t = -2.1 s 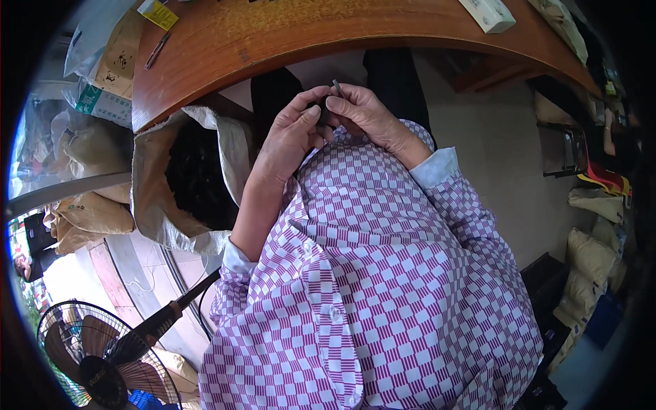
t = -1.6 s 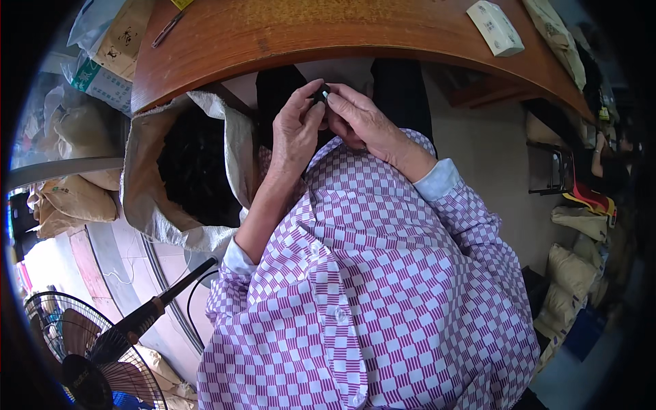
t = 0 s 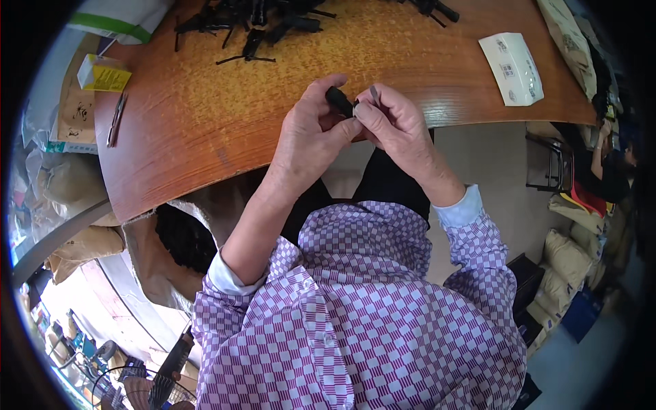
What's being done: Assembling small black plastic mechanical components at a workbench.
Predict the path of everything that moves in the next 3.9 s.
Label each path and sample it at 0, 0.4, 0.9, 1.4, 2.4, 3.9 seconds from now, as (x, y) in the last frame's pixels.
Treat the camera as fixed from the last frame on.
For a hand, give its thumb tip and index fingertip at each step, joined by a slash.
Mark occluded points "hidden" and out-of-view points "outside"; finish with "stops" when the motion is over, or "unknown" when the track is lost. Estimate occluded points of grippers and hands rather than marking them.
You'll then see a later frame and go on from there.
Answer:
small flat metal tool: (375, 95) (377, 101) (339, 125) (330, 116) (369, 116) hidden
black plastic component: (339, 101) (353, 108) (326, 118) (317, 120) (342, 141) (246, 152)
left hand: (362, 121)/(342, 81) (354, 129)/(359, 82) (333, 130)/(329, 105) (328, 125)/(320, 107) (352, 157)/(356, 117) (227, 137)/(237, 130)
right hand: (358, 107)/(358, 110) (360, 112)/(364, 114) (348, 128)/(344, 133) (338, 122)/(334, 121) (342, 145)/(345, 132) (273, 81)/(283, 61)

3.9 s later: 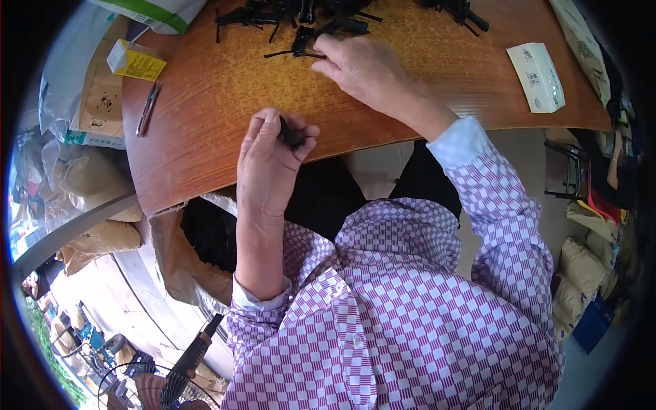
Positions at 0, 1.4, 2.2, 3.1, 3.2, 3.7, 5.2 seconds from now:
small flat metal tool: hidden (363, 121) (416, 101) (362, 115) (357, 115) hidden (342, 122)
black plastic component: (290, 134) hidden (348, 160) (331, 144) (329, 144) hidden hidden
black plastic component: (302, 41) (351, 124) (367, 118) (355, 112) (352, 111) (247, 168) hidden
left hand: (271, 118)/(282, 112) (360, 132)/(354, 106) (368, 113)/(377, 85) (356, 129)/(352, 96) (353, 127)/(350, 94) (253, 179)/(249, 159) (340, 126)/(326, 101)
right hand: (314, 70)/(323, 52) (369, 128)/(368, 132) (407, 108)/(389, 102) (370, 116)/(349, 105) (366, 116)/(346, 104) (367, 93)/(367, 76) (354, 119)/(349, 118)

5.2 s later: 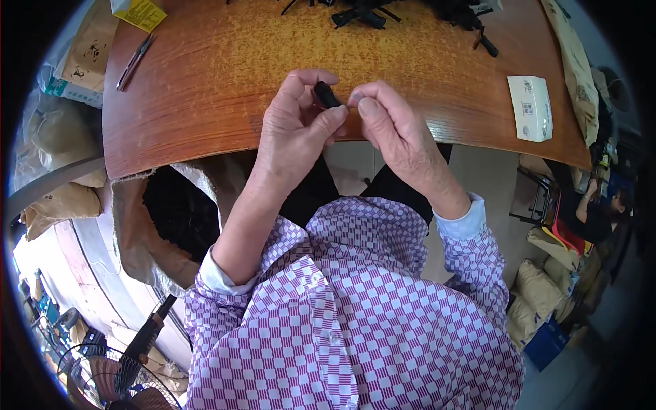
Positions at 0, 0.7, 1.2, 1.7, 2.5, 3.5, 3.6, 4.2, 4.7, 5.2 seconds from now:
small flat metal tool: (348, 106) (378, 92) (424, 94) (395, 91) hidden hidden hidden (349, 102) (354, 90) (435, 94)
black plastic component: (327, 96) (361, 91) (379, 110) (366, 107) (358, 103) (343, 155) (336, 157) (316, 123) (331, 128) (346, 133)
black plastic component: hidden hidden hidden hidden hidden (378, 132) (371, 135) (346, 94) (353, 93) (376, 86)
left hand: (344, 110)/(335, 82) (363, 101)/(368, 74) (380, 98)/(387, 74) (368, 124)/(376, 87) (348, 112)/(359, 76) (361, 106)/(387, 114) (361, 113)/(384, 113) (347, 109)/(355, 77) (350, 100)/(365, 74) (372, 87)/(375, 60)
right hand: (363, 105)/(355, 103) (386, 100)/(373, 93) (408, 106)/(392, 96) (389, 100)/(367, 94) (395, 92)/(381, 77) (387, 136)/(384, 114) (381, 135)/(377, 112) (356, 105)/(342, 90) (366, 91)/(351, 80) (416, 99)/(402, 91)

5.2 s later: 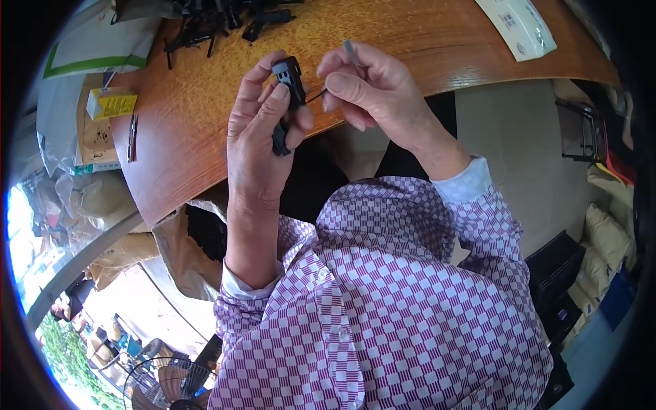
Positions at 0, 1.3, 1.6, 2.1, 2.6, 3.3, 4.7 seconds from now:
small flat metal tool: (353, 56) (248, 118) hidden hidden hidden (267, 109) (331, 72)
black plastic component: (290, 82) (242, 123) (177, 220) hidden hidden hidden hidden
black plastic component: (274, 17) (274, 17) (274, 17) (285, 52) (298, 119) (253, 112) (310, 106)
left hand: (281, 88)/(281, 59) (253, 131)/(238, 114) (185, 214)/(173, 205) (209, 151)/(214, 125) (282, 112)/(300, 98) (273, 120)/(257, 93) (306, 113)/(305, 78)
right hand: (328, 75)/(320, 72) (251, 128)/(248, 124) (277, 54)/(282, 29) (306, 58)/(297, 42) (320, 114)/(296, 97) (269, 110)/(261, 104) (315, 93)/(311, 99)

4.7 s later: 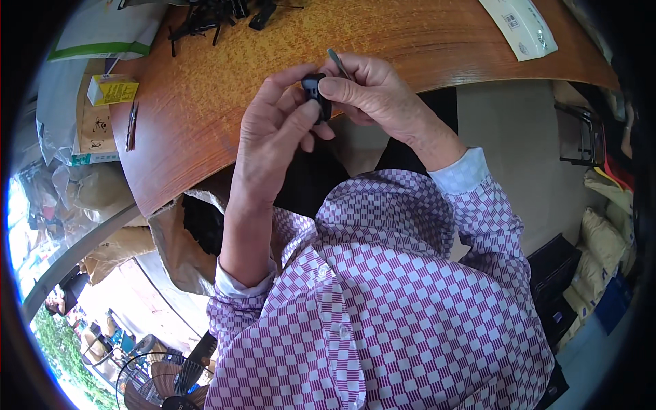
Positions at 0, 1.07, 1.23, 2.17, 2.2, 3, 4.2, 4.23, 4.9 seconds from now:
small flat metal tool: (338, 64) (268, 95) (257, 92) (299, 86) (299, 91) (293, 152) (320, 128) (319, 126) (297, 142)
black plastic component: (317, 95) (250, 103) (240, 101) hidden hidden hidden (278, 202) (280, 203) hidden
black plastic component: (262, 16) (262, 16) (262, 16) (289, 98) (283, 100) (290, 134) (280, 141) (285, 140) (297, 133)
left hand: (312, 102)/(312, 69) (271, 110)/(257, 95) (262, 103)/(246, 92) (301, 120)/(265, 79) (294, 120)/(258, 83) (301, 156)/(289, 137) (271, 156)/(271, 118) (274, 156)/(276, 118) (299, 159)/(292, 129)
right hand: (322, 83)/(317, 89) (270, 105)/(269, 106) (261, 95)/(260, 91) (300, 103)/(309, 110) (297, 106)/(306, 114) (300, 157)/(303, 156) (306, 148)/(299, 139) (305, 147)/(298, 138) (307, 147)/(292, 136)

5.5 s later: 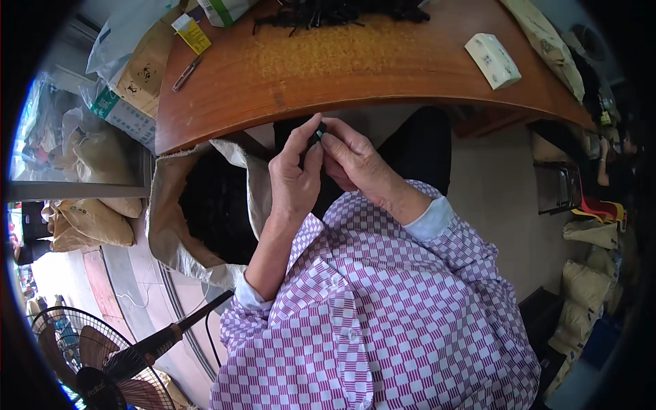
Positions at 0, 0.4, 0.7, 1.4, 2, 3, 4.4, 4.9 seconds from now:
small flat metal tool: (320, 133) (339, 94) (351, 69) (373, 29) (377, 24) (387, 40) (377, 80) (355, 92)
black plastic component: (318, 131) (206, 167) hidden hidden hidden hidden hidden hidden
handful of black plastic components: (313, 12) (313, 12) (313, 12) outside (333, 33) (306, 46) stops
black plastic component: hidden hidden hidden hidden hidden (385, 33) (365, 91) (351, 91)
left hand: (316, 148)/(316, 119) (211, 166)/(204, 148) (204, 195)/(198, 182) outside (320, 23)/(319, 12) (234, 31)/(257, 27) (367, 101)/(357, 89) (354, 102)/(353, 81)
right hand: (327, 134)/(311, 127) (288, 108)/(286, 110) (364, 46)/(360, 48) (376, 32)/(372, 36) (380, 25)/(375, 31) (384, 45)/(386, 30) (373, 85)/(363, 84) (361, 91)/(347, 92)

